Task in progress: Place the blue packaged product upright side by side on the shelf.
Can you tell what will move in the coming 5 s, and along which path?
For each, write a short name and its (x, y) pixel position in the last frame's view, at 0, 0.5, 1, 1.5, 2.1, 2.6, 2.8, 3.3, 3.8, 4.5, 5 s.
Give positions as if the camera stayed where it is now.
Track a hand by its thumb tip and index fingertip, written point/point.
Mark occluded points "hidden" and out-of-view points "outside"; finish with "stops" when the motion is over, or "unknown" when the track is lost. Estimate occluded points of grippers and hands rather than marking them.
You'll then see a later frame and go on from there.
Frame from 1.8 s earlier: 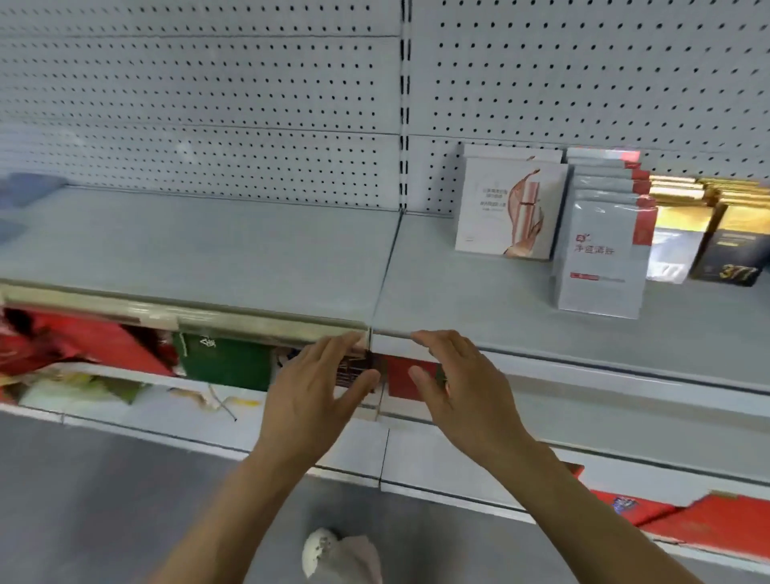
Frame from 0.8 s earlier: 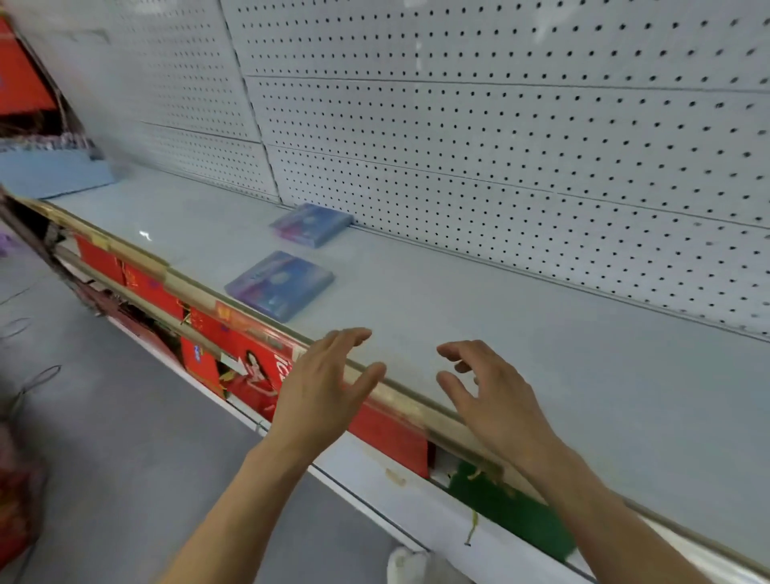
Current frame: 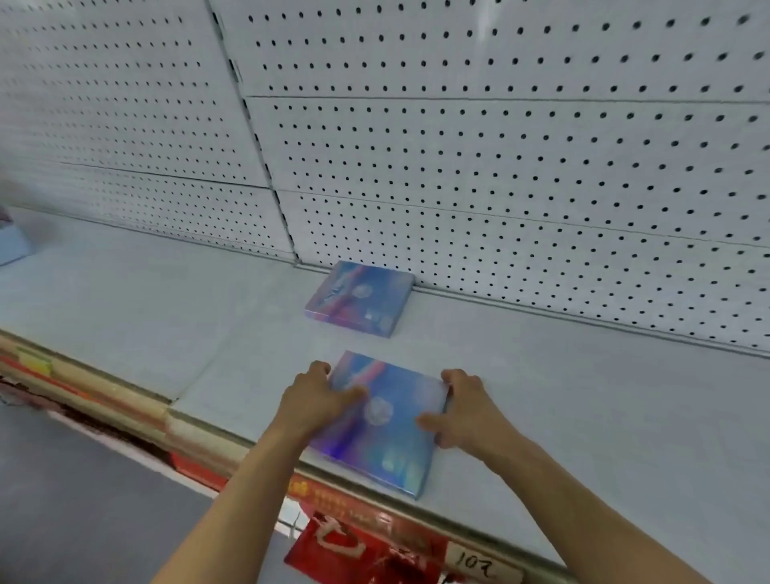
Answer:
blue holographic SYRINX box: (379, 421) (409, 415) (463, 384) (641, 475) outside hidden hidden hidden hidden hidden hidden
blue holographic SYRINX box: (360, 297) (360, 296) (362, 287) (494, 340) outside outside outside hidden hidden hidden hidden
left hand: (367, 389)/(333, 381) (356, 313)/(356, 316) (363, 274)/(359, 287) (466, 327)/(471, 321) outside outside outside unknown
right hand: (417, 421)/(439, 385) (417, 382)/(443, 384) (487, 372)/(493, 375) (689, 472)/(686, 485) unknown

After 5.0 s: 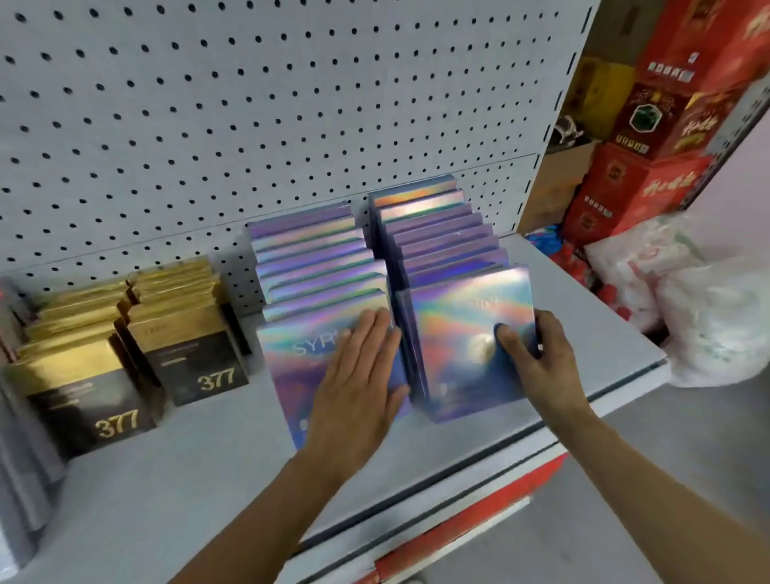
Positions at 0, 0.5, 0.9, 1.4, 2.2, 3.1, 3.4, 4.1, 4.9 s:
blue holographic SYRINX box: (472, 343) (468, 334) (467, 295) (463, 301) (459, 298) (448, 304) stops
blue holographic SYRINX box: (327, 373) (334, 376) (334, 376) (334, 376) (342, 374) (355, 312) (353, 314) (356, 315) (362, 316)
row of blue holographic boxes: (436, 241) (446, 236) (447, 223) (450, 220) (441, 224) (432, 225) (431, 230) (427, 233) (424, 225)
row of blue holographic boxes: (315, 265) (315, 265) (315, 265) (315, 265) (315, 265) (322, 247) (320, 250) (326, 248) (334, 243)
left hand: (408, 379)/(391, 326) (465, 385)/(425, 293) (475, 278)/(419, 218) (479, 238)/(422, 208) (363, 427)/(331, 306) (347, 276)/(280, 240) (240, 218)/(289, 225) (253, 209)/(286, 214) (348, 314)/(305, 247)
right hand: (503, 327)/(511, 322) (480, 351)/(512, 286) (481, 294)/(491, 248) (486, 259)/(479, 199) (478, 267)/(507, 208) (467, 256)/(478, 215) (502, 169)/(478, 179) (469, 157)/(442, 188) (451, 289)/(436, 235)

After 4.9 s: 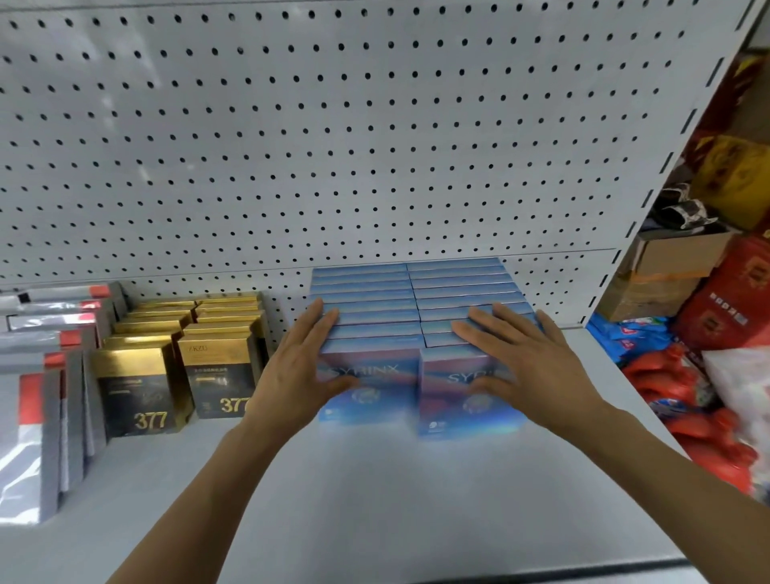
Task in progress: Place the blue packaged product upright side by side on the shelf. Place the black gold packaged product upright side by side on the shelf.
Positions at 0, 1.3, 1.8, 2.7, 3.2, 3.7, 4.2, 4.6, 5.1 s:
blue holographic SYRINX box: (368, 385) (398, 387) stops
row of blue holographic boxes: (366, 305) (382, 315) stops
bunch of black and gold 377 boxes: (180, 364) (180, 364) (180, 364) (191, 344) (195, 344) (203, 343) (223, 339) stops
left hand: (355, 380)/(332, 307) (318, 415)/(291, 344) (133, 425)/(135, 346) (163, 359)/(129, 283) (172, 360)/(158, 288) (175, 360)/(160, 307) (189, 364)/(170, 302) (191, 366)/(159, 295) (186, 354)/(164, 288)
right hand: (466, 383)/(460, 322) (398, 394)/(410, 345) (213, 416)/(203, 365) (214, 362)/(228, 307) (220, 361)/(215, 303) (236, 363)/(238, 294) (244, 366)/(261, 296) (233, 356)/(262, 291) (235, 346)/(249, 291)

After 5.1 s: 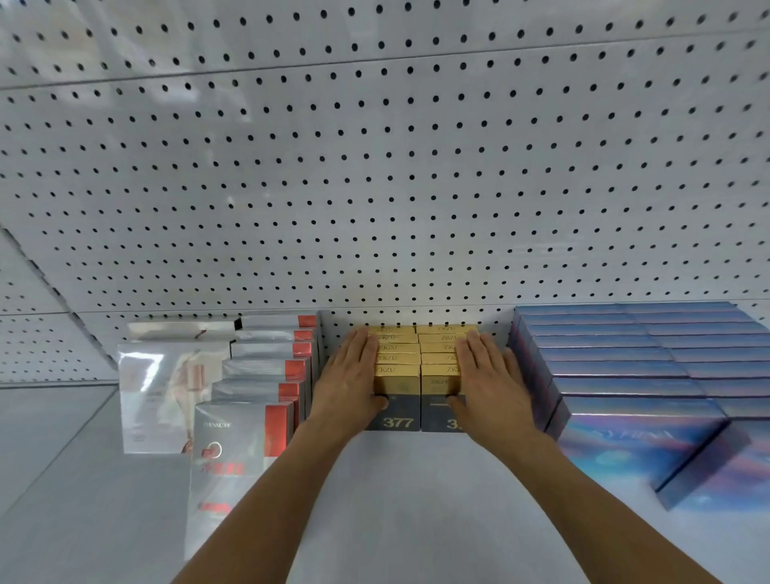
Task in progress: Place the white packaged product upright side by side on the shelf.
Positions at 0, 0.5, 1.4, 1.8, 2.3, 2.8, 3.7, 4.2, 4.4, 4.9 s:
row of white boxes with red corners: (253, 421) (253, 421) (274, 386) (261, 384) (273, 384) (273, 379) (285, 377) (289, 374) (285, 375) (282, 375)
white boxes with pink serum picture: (168, 391) (168, 391) (168, 391) (168, 391) (168, 391) (168, 391) (168, 391) (168, 391) (168, 391) (175, 366)
left hand: (394, 390)/(374, 321) (324, 461)/(303, 396) (248, 422)/(217, 359) (257, 381)/(229, 307) (264, 370)/(246, 306) (276, 375)/(260, 314) (270, 411)/(263, 344) (268, 408)/(264, 344) (258, 423)/(252, 339) (193, 400)/(184, 322)
right hand: (447, 385)/(460, 328) (388, 430)/(374, 388) (278, 417)/(307, 363) (241, 394)/(285, 319) (261, 396)/(294, 320) (261, 394)/(295, 323) (288, 403)/(294, 329) (300, 411)/(306, 339) (287, 403)/(302, 342) (248, 401)/(265, 341)

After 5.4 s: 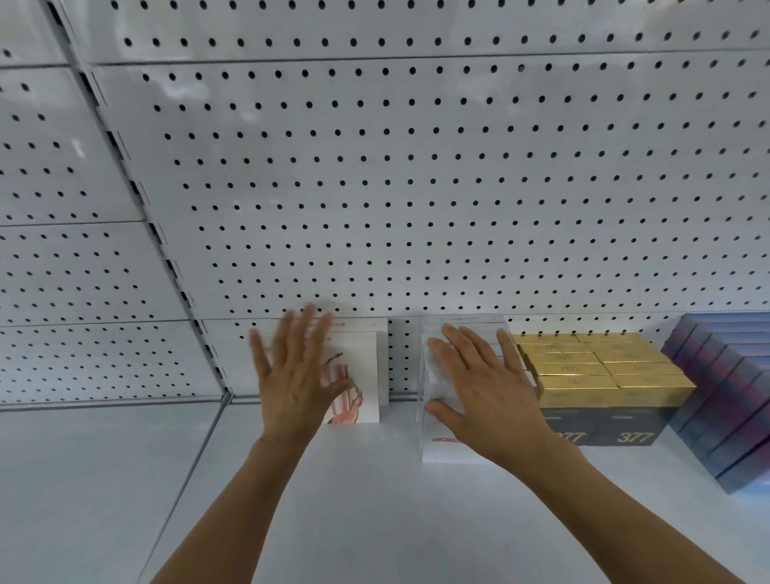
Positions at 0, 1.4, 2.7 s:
left hand: (349, 384)/(321, 316) (348, 386)/(340, 330) (462, 410)/(439, 344)
right hand: (428, 414)/(438, 351) (477, 436)/(464, 351) (481, 399)/(485, 340)

